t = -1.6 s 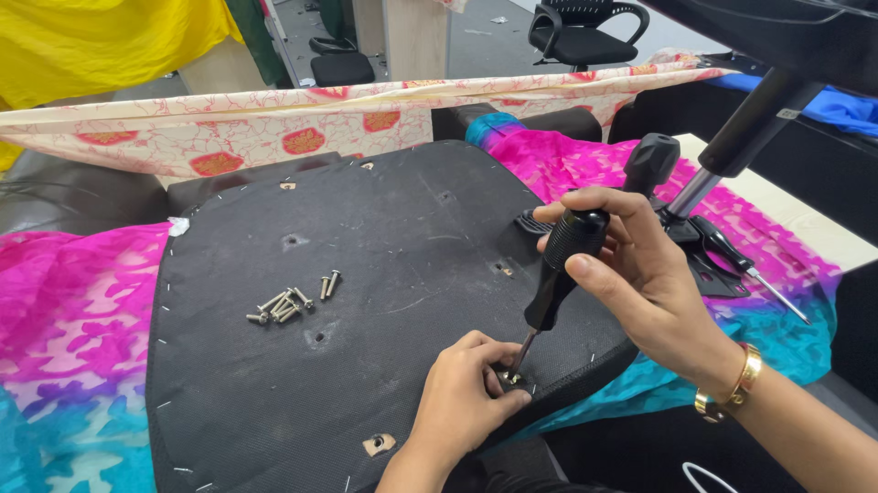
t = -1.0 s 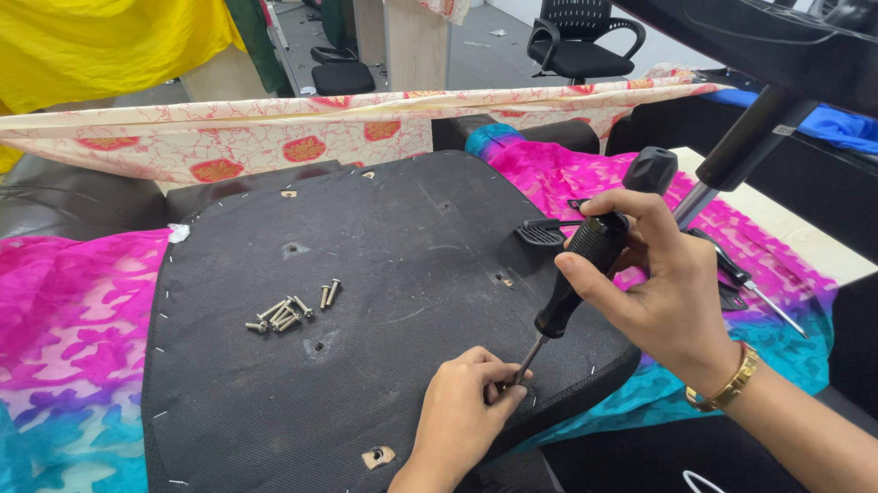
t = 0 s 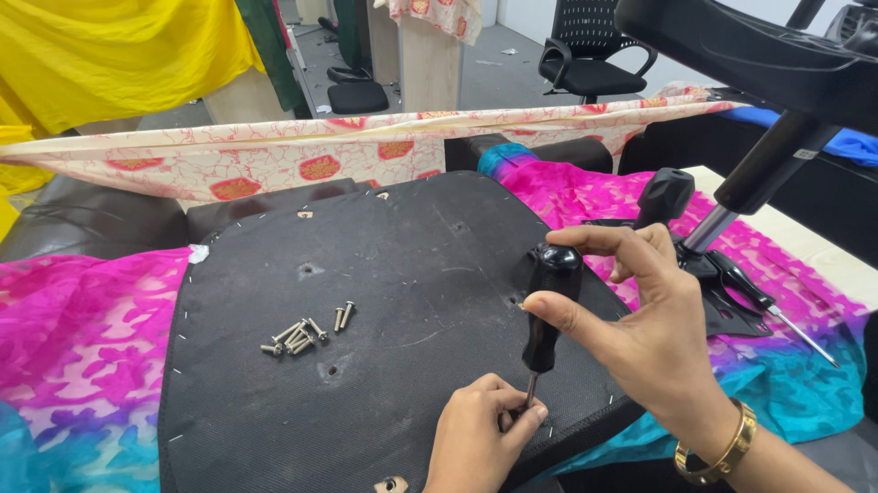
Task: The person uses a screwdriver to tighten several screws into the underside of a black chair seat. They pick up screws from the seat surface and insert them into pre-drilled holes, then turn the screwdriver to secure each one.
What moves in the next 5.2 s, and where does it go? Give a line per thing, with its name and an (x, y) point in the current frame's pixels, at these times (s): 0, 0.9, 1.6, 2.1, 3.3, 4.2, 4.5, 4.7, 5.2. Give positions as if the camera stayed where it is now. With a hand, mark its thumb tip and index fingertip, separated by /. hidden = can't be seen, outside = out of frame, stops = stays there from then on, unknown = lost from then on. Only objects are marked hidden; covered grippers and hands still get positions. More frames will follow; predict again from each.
large black-handled screwdriver: (546, 322) (539, 334) (566, 321) (570, 316) (581, 339) (570, 334) (564, 339) (569, 335) (555, 329)
left hand: (543, 412)/(536, 407) (542, 414)/(538, 410) (539, 415)/(538, 409) (539, 416)/(539, 411) (536, 421)/(535, 407) (528, 421)/(532, 412) (556, 404)/(536, 380) (605, 360)/(573, 323) (594, 319)/(575, 362)
right hand: (535, 305)/(558, 240) (550, 316)/(531, 272) (581, 294)/(551, 246) (575, 293)/(566, 243) (548, 296)/(598, 282) (542, 295)/(589, 277) (540, 299)/(590, 294) (525, 298)/(587, 296) (562, 313)/(531, 264)

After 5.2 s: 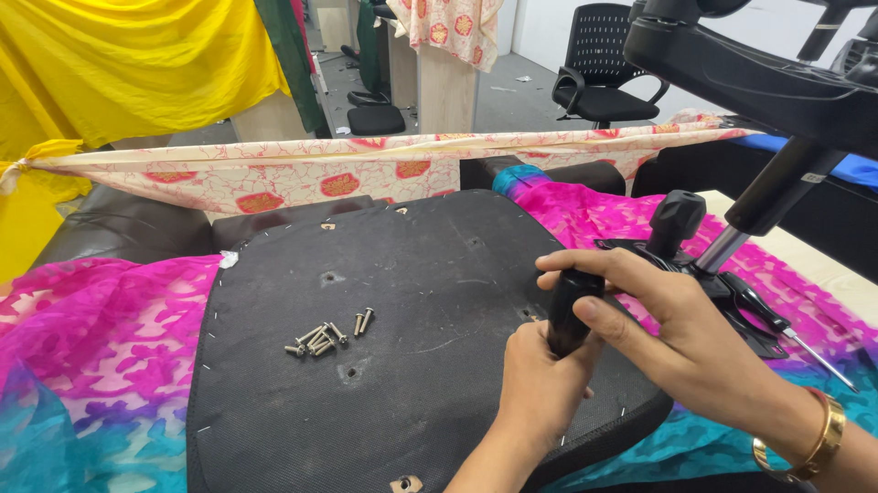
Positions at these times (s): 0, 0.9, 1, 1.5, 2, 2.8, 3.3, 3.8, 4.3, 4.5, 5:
large black-handled screwdriver: (568, 329) (572, 328) (576, 324) (535, 312) (484, 315) (470, 324) stops
silver screw: hidden hidden hidden hidden hidden hidden hidden hidden (330, 334) (333, 331) (344, 400)
left hand: (605, 322)/(587, 364) (604, 342)/(590, 369) (607, 342)/(593, 367) (559, 391)/(537, 353) (283, 391)/(211, 367) (250, 337)/(149, 336) (312, 337)/(268, 300) (342, 337)/(331, 318) (336, 343)/(326, 339) (336, 338)/(326, 332) (357, 404)/(354, 395)
right hand: (575, 310)/(547, 265) (552, 321)/(571, 272) (551, 314)/(573, 266) (517, 340)/(520, 322) (486, 329)/(499, 312) (473, 340)/(485, 321) stops

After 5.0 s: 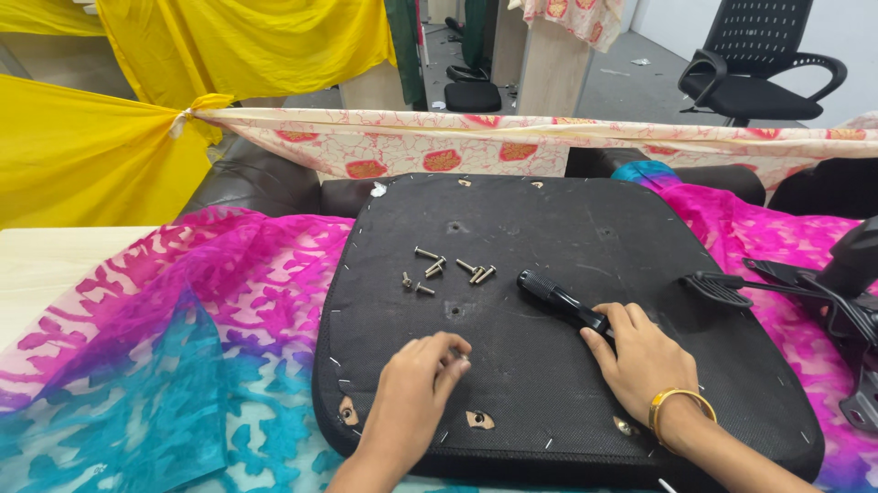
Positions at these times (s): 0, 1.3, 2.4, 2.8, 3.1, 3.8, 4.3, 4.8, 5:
large black-handled screwdriver: (576, 311) (505, 298) (511, 303) (518, 314) (508, 322) (524, 307) (518, 304) (508, 302) (510, 304)
silver screw: (450, 359) hidden (492, 398) stops
left hand: (463, 365)/(459, 357) (498, 416)/(476, 401) (496, 418)/(484, 400) (495, 419)/(484, 399) (497, 420)/(485, 402) (494, 421)/(485, 401) (499, 425)/(487, 404) (506, 410)/(488, 399) (504, 415)/(489, 400)
right hand: (585, 331)/(601, 315) (507, 331)/(481, 301) (520, 330)/(485, 304) (526, 343)/(493, 312) (517, 351)/(484, 321) (530, 333)/(494, 313) (529, 329)/(486, 315) (514, 337)/(487, 317) (522, 336)/(487, 314)

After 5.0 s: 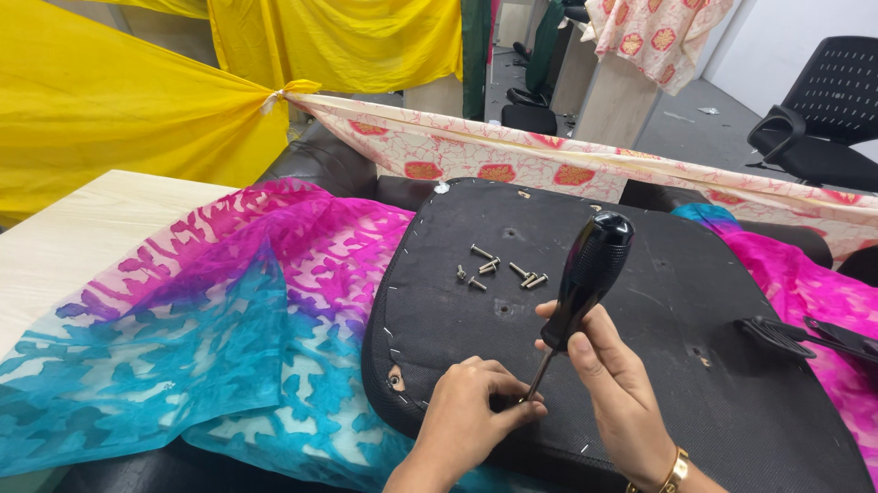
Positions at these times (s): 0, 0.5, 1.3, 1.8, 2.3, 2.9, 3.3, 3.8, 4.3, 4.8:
large black-handled screwdriver: (571, 307) (568, 300) (564, 310) (569, 302) (579, 321) (626, 310) (629, 318) (787, 388) (751, 433) (793, 439)
black chair seat: (587, 319) (587, 319) (587, 319) (587, 319) (587, 319) (587, 319) (587, 319) (583, 323) (567, 302) (583, 319)
silver screw: (525, 401) (530, 407) (532, 408) (526, 402) (520, 400) (516, 406) (520, 401) (539, 386) stops
left hand: (545, 413)/(529, 398) (546, 416)/(534, 399) (531, 411)/(532, 398) (540, 402)/(545, 392) (540, 398)/(544, 385) (527, 422)/(542, 369) (534, 418)/(545, 369) (406, 331)/(351, 337) (409, 276)/(363, 306) (427, 343)/(365, 378)
right hand: (580, 337)/(545, 313) (550, 325)/(560, 281) (539, 334)/(554, 291) (577, 313)/(562, 270) (559, 346)/(576, 280) (609, 322)/(638, 264) (612, 324)/(633, 276) (761, 343)/(761, 358) outside/(729, 399) outside/(758, 406)

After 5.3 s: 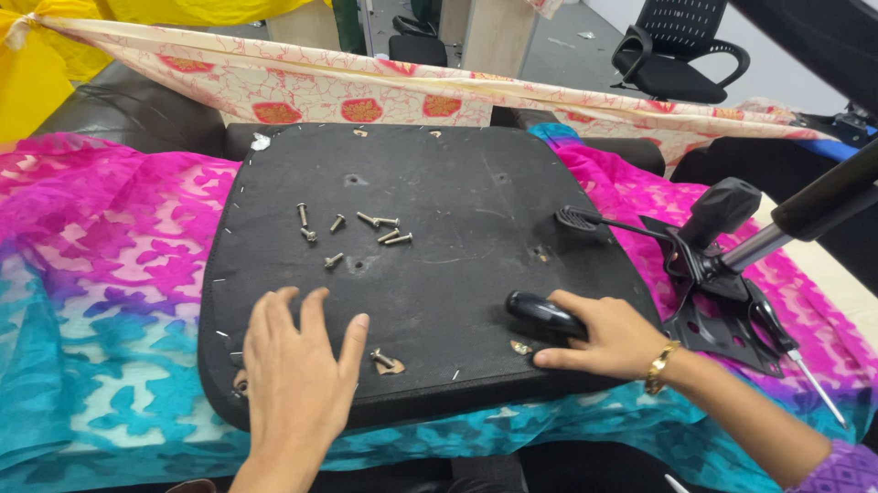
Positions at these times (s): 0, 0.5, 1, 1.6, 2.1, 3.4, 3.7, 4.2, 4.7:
large black-handled screwdriver: (562, 322) (515, 341) (505, 332) (501, 303) (452, 265) (439, 270) (446, 287) (467, 260) (467, 255)
black chair seat: (425, 256) (443, 269) stops
silver screw: (383, 360) (383, 360) (434, 367) (427, 387) (435, 416) (454, 379) (452, 381) (447, 392) (438, 395)
left hand: (361, 325)/(315, 294) (413, 360)/(359, 306) (409, 367)/(377, 356) (420, 356)/(402, 349) (418, 359)/(410, 346) (416, 365)/(409, 343) (413, 365)/(407, 345) (404, 369)/(385, 342) (403, 368)/(397, 349)
right hand: (541, 361)/(554, 319) (494, 378)/(513, 337) (481, 370)/(504, 329) (473, 298)/(478, 300) (434, 259)/(432, 207) (420, 292)/(447, 180) (426, 302)/(452, 205) (451, 262)/(503, 166) (448, 254)/(513, 155)

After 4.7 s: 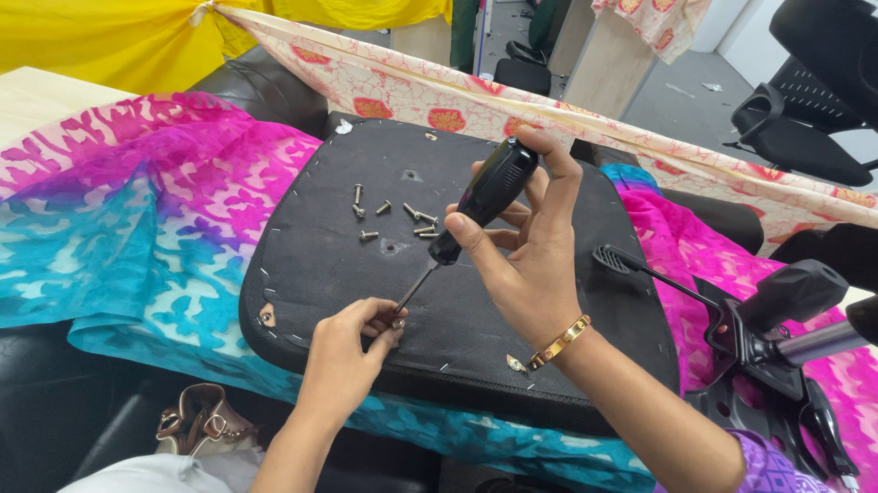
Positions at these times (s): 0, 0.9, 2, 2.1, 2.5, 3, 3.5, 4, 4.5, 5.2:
large black-handled screwdriver: (466, 222) (448, 235) (422, 236) (419, 237) (414, 232) (429, 234) (423, 229) (426, 228) (423, 237) (419, 235)
left hand: (400, 331)/(400, 313) (398, 333)/(389, 323) (417, 323)/(401, 323) (415, 327)/(400, 325) (412, 333)/(404, 322) (416, 331)/(405, 319) (411, 330)/(398, 322) stops
right hand: (451, 218)/(526, 136) (429, 242)/(490, 155) (388, 221)/(415, 159) (411, 219)/(414, 159) (369, 219)/(402, 158) (391, 189)/(445, 157) (432, 194)/(424, 149) (430, 193)/(414, 149) (410, 181)/(401, 158) (420, 169)/(398, 138)

